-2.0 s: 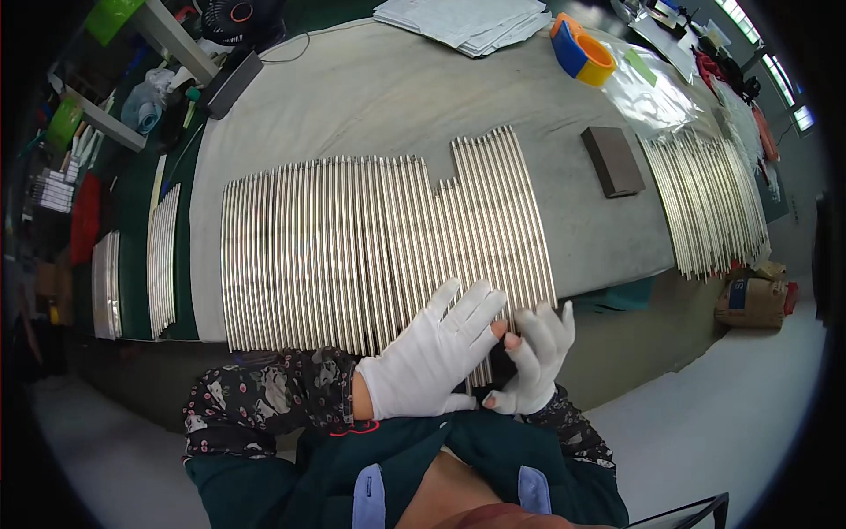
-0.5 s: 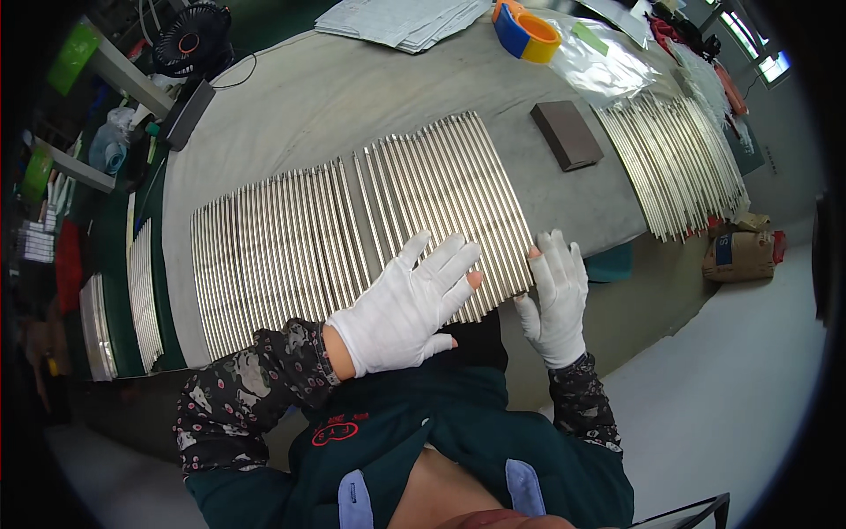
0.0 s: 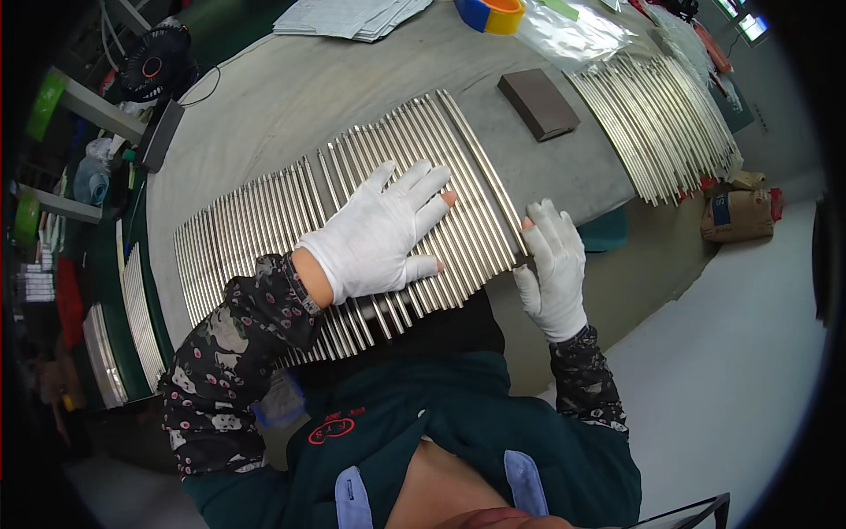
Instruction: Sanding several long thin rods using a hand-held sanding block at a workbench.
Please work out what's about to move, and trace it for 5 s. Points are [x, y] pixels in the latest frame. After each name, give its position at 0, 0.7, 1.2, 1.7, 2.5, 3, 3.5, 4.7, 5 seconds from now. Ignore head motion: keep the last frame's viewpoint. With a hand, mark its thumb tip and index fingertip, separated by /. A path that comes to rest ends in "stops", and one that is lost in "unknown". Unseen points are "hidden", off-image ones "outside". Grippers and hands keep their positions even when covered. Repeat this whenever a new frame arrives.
left hand: [437, 267]/[446, 189] [461, 252]/[468, 174] [412, 248]/[428, 172] [421, 238]/[438, 168] [408, 243]/[427, 171] [330, 219]/[318, 159] [330, 212]/[319, 157] [322, 195]/[316, 143] [324, 190]/[318, 140]
right hand: [512, 270]/[526, 217] [517, 268]/[535, 224] [506, 315]/[510, 296] [450, 347]/[448, 338] [431, 364]/[426, 347] [487, 285]/[497, 269] [563, 246]/[585, 216] [585, 236]/[599, 222] [649, 210]/[665, 199]

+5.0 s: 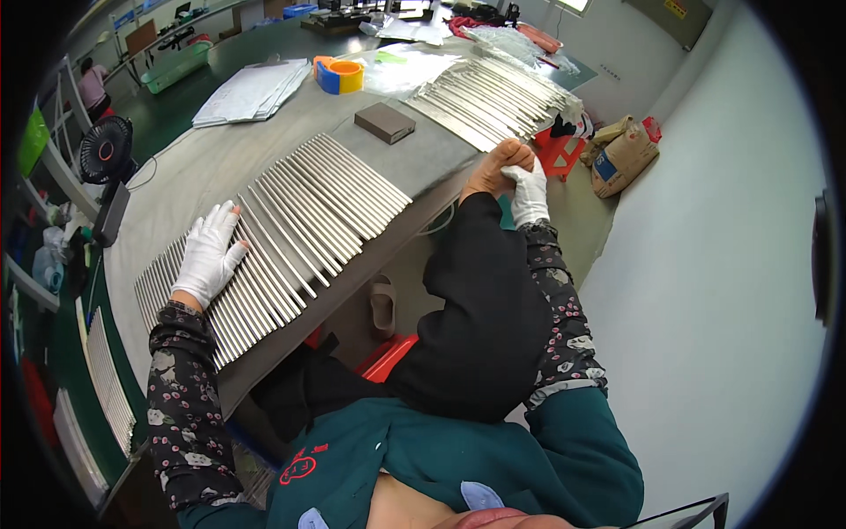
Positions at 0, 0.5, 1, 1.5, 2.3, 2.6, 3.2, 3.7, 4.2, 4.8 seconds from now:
right hand: [501, 167]/[511, 153] [413, 101]/[421, 86] [417, 93]/[413, 82] [418, 91]/[411, 85] [398, 80]/[401, 78] stops

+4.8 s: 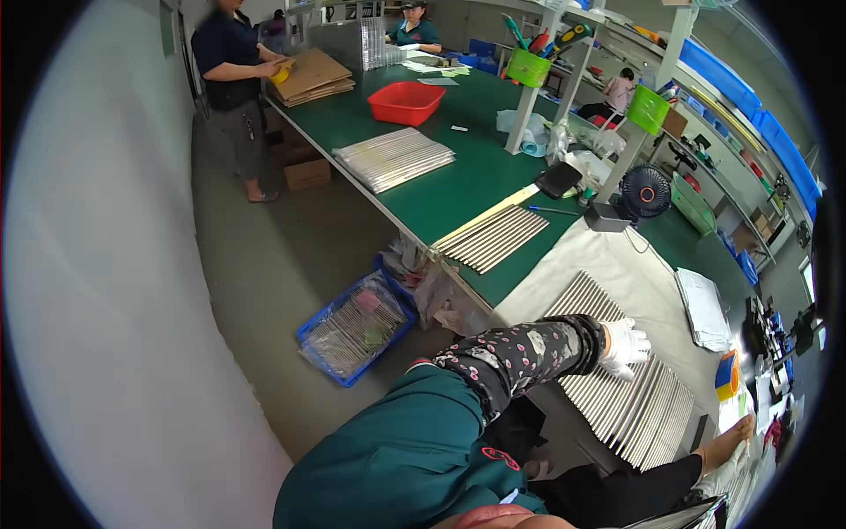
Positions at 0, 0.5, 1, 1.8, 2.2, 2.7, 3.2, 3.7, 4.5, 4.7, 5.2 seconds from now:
left hand: [627, 384]/[641, 359] [597, 333]/[607, 307] [593, 326]/[601, 304] [553, 287]/[567, 272] [551, 284]/[564, 269] [552, 283]/[566, 269] [551, 283]/[565, 269] [554, 284]/[567, 271] [570, 301]/[580, 281] [577, 306]/[587, 285] [566, 306]/[578, 284]
right hand: [746, 421]/[754, 417] [733, 428]/[750, 412] [737, 449]/[753, 437] [730, 449]/[733, 439] stops

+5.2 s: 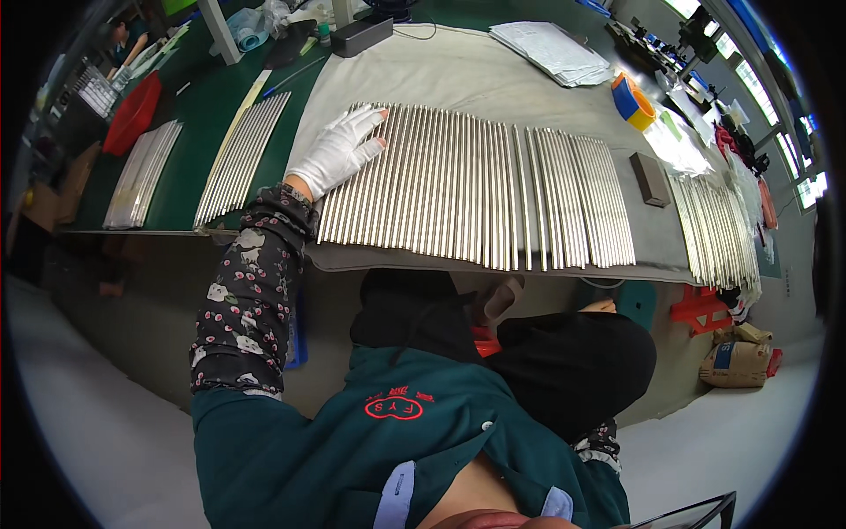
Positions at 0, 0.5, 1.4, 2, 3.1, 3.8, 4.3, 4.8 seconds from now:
row of long shiny metal rods: [478, 188] [478, 188] [472, 210] [478, 210] [484, 195] [463, 196] [472, 207] [473, 210]
left hand: [382, 145]/[383, 114] [382, 154]/[384, 117] [379, 172]/[380, 130] [492, 282]/[515, 216] [502, 285]/[541, 223] [381, 243]/[412, 176] [408, 236]/[428, 178] [393, 245]/[421, 182]
right hand: [687, 324]/[679, 315] [649, 325]/[641, 321] [582, 242]/[590, 200] [582, 245]/[590, 200] [578, 244]/[586, 196] [448, 273]/[423, 204] [571, 243]/[581, 191] [518, 259]/[525, 192]

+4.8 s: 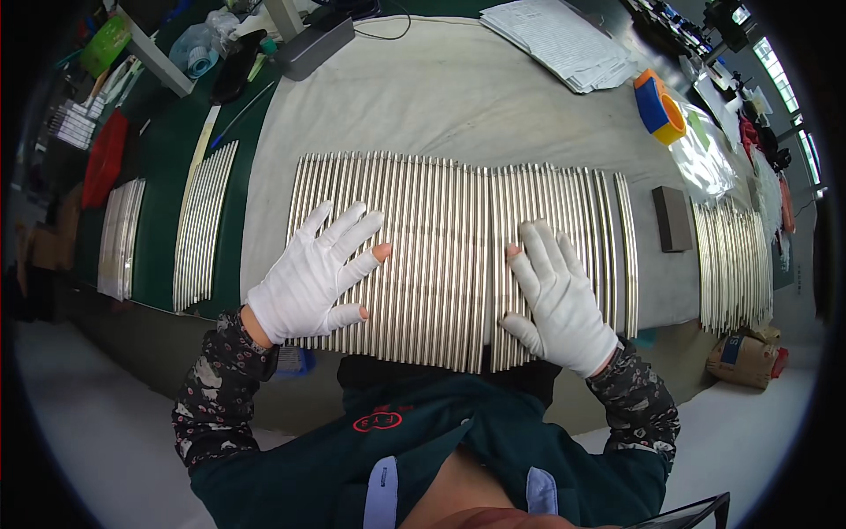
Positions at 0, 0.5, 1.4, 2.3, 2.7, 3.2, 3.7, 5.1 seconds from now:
left hand: [366, 317]/[391, 246] [367, 320]/[393, 245] [483, 386]/[502, 304] [490, 382]/[503, 308] [493, 380]/[503, 307] [484, 377]/[499, 309] stops
right hand: [504, 324]/[517, 249] [597, 299]/[626, 246] [502, 377]/[510, 303] [526, 372]/[522, 306] [513, 380]/[528, 303] [507, 370]/[526, 291] [512, 363]/[527, 292] unknown

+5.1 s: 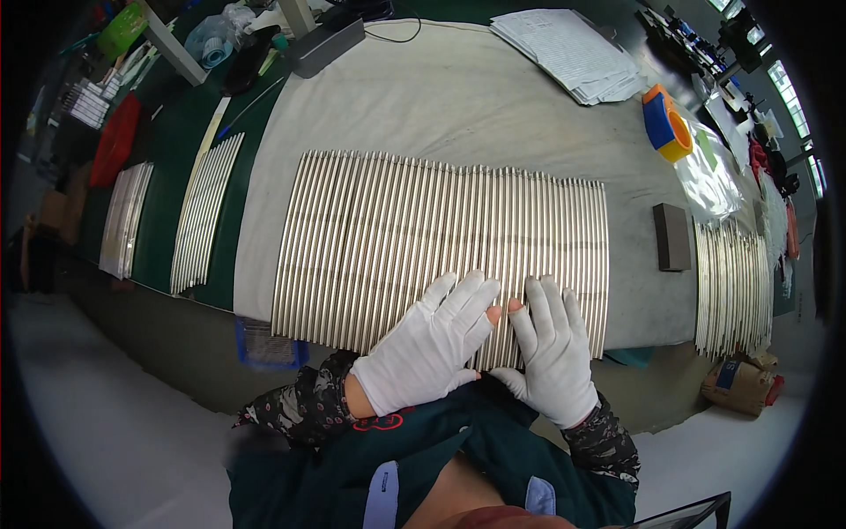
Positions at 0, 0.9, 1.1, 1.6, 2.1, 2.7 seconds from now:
row of long shiny metal rods: [444, 259] [439, 254] [438, 254] [426, 254] [423, 258] [417, 259]
left hand: [474, 381]/[489, 313] [481, 381]/[492, 311] [452, 376]/[465, 302] [382, 339]/[385, 265] [361, 334]/[361, 252] [310, 249]/[306, 185]

